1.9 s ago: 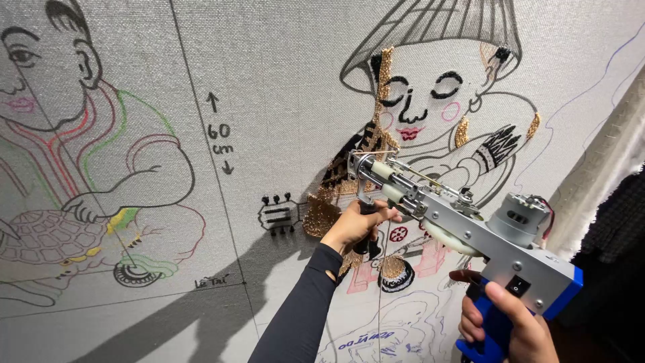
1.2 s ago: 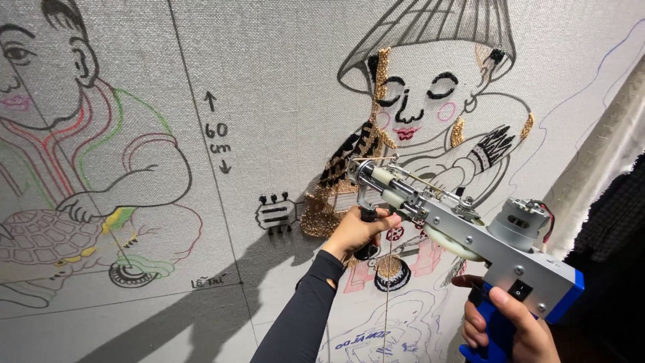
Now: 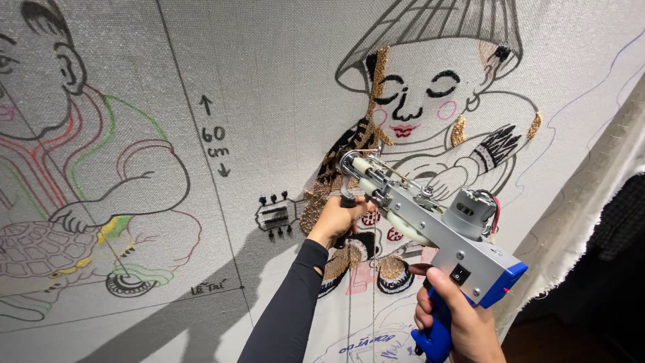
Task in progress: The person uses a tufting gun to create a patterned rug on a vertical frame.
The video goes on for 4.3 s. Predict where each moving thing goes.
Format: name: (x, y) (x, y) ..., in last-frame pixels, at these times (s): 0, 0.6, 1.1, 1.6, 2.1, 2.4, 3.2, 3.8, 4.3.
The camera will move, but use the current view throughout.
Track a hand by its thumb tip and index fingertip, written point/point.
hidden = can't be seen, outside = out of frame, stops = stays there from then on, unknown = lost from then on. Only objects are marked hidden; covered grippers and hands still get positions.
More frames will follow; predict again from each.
silver and blue tufting gun: (438, 232) (436, 233) (441, 230) (441, 226) (468, 231) (492, 238) (515, 242) (500, 237) (482, 234)
left hand: (372, 206)/(366, 209) (370, 205)/(363, 208) (369, 201)/(368, 203) (371, 199)/(371, 200) (385, 207)/(385, 205) (396, 211)/(399, 211) (337, 157)/(332, 157) (334, 167)/(332, 166) (396, 214)/(392, 204)
right hand: (432, 272)/(416, 272) (430, 274)/(417, 281) (435, 271)/(421, 278) (438, 266)/(424, 277) (488, 279)/(452, 276) (517, 295)/(468, 284) (543, 299)/(487, 285) (529, 287)/(478, 279) (511, 284)/(468, 272)

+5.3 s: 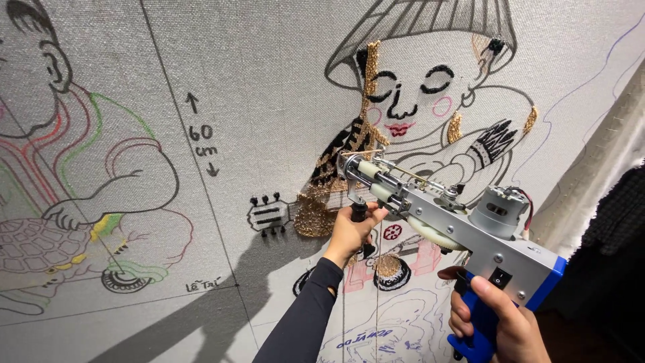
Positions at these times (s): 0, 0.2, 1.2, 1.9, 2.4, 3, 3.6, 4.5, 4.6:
silver and blue tufting gun: (464, 235) (448, 234) (429, 231) (433, 230) (455, 234) (483, 242) (468, 236) (429, 228) (429, 229)
left hand: (384, 212)/(380, 209) (380, 208)/(376, 205) (366, 201)/(363, 198) (365, 200)/(362, 197) (376, 210)/(375, 202) (392, 219)/(393, 216) (386, 219)/(387, 214) (364, 202)/(363, 201) (365, 203)/(364, 200)
right hand: (479, 281)/(458, 276) (447, 285)/(450, 292) (419, 274)/(412, 277) (424, 277)/(417, 281) (465, 281)/(453, 274) (508, 293)/(460, 278) (488, 283)/(464, 275) (423, 270)/(411, 278) (424, 270)/(413, 279)

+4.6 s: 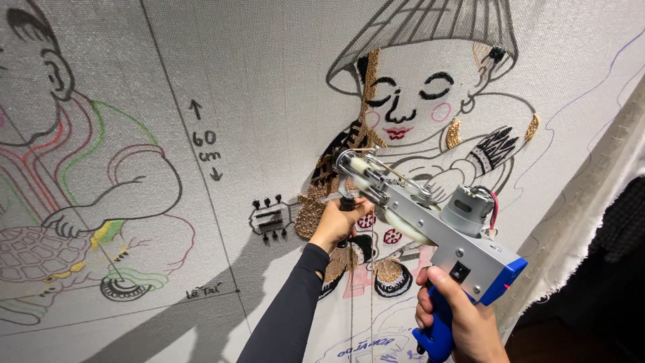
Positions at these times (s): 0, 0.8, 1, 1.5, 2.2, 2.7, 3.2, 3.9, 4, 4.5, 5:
silver and blue tufting gun: (435, 231) (442, 231) (449, 236) (490, 240) (473, 241) (428, 231) (421, 234) (422, 231) stops
left hand: (371, 206)/(370, 203) (374, 207)/(373, 201) (376, 210)/(373, 204) (397, 216)/(398, 219) (393, 223)/(389, 216) (365, 207)/(362, 205) (355, 207)/(355, 203) (353, 207)/(352, 201) (353, 204)/(352, 199) (354, 202)/(350, 204) (355, 201)/(354, 198)
right hand: (432, 271)/(421, 280) (439, 272)/(426, 282) (450, 277)/(427, 278) (521, 298)/(468, 285) (494, 288)/(452, 281) (424, 275)/(405, 269) (407, 281)/(401, 280) (409, 279)/(399, 279) (411, 277)/(399, 278) stops

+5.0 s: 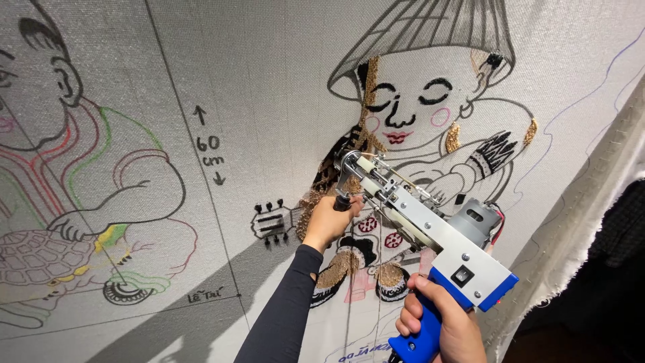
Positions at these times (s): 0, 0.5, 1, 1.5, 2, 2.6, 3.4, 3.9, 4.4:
silver and blue tufting gun: (432, 233) (435, 231) (439, 229) (438, 229) (468, 243) (490, 250) (477, 249) stops
left hand: (363, 205)/(361, 201) (364, 200)/(365, 196) (368, 197)/(368, 198) (371, 198)/(370, 198) (382, 214)/(382, 208) (385, 215)/(374, 200) (321, 161)/(317, 163) (327, 163)/(319, 166) (332, 183)/(327, 187)
right hand: (422, 280)/(410, 282) (424, 279)/(412, 277) (427, 279)/(415, 277) (423, 278)/(417, 277) (472, 302)/(446, 287) (496, 307)/(466, 290) (486, 307)/(459, 289) stops

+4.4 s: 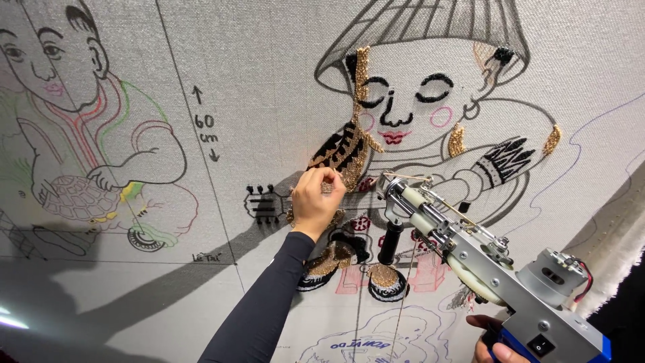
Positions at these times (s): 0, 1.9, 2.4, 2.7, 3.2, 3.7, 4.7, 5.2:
silver and blue tufting gun: (500, 280) hidden hidden hidden (522, 296) (503, 279) (488, 258) (489, 260)
left hand: (337, 177)/(332, 180) (348, 192)/(347, 190) (348, 181)/(340, 165) (355, 217)/(355, 208) (349, 184)/(348, 180) (405, 248)/(395, 234) (400, 220)/(401, 221) (404, 226)/(402, 226)

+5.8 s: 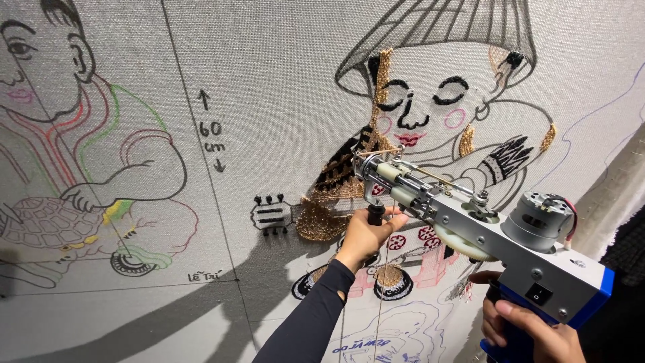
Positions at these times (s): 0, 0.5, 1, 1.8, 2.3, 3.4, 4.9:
silver and blue tufting gun: (494, 244) (478, 238) (433, 226) (437, 225) (436, 226) (503, 241) (445, 226)
left hand: (404, 220)/(400, 213) (397, 212)/(394, 208) (378, 202)/(373, 196) (381, 199)/(375, 194) (380, 196)/(371, 206) (401, 217)/(399, 218) (381, 200)/(378, 195)
right hand: (499, 305)/(483, 279) (484, 295)/(468, 271) (449, 298)/(458, 277) (440, 288)/(443, 284) (438, 288)/(446, 288) (514, 315)/(488, 280) (440, 286)/(440, 280)

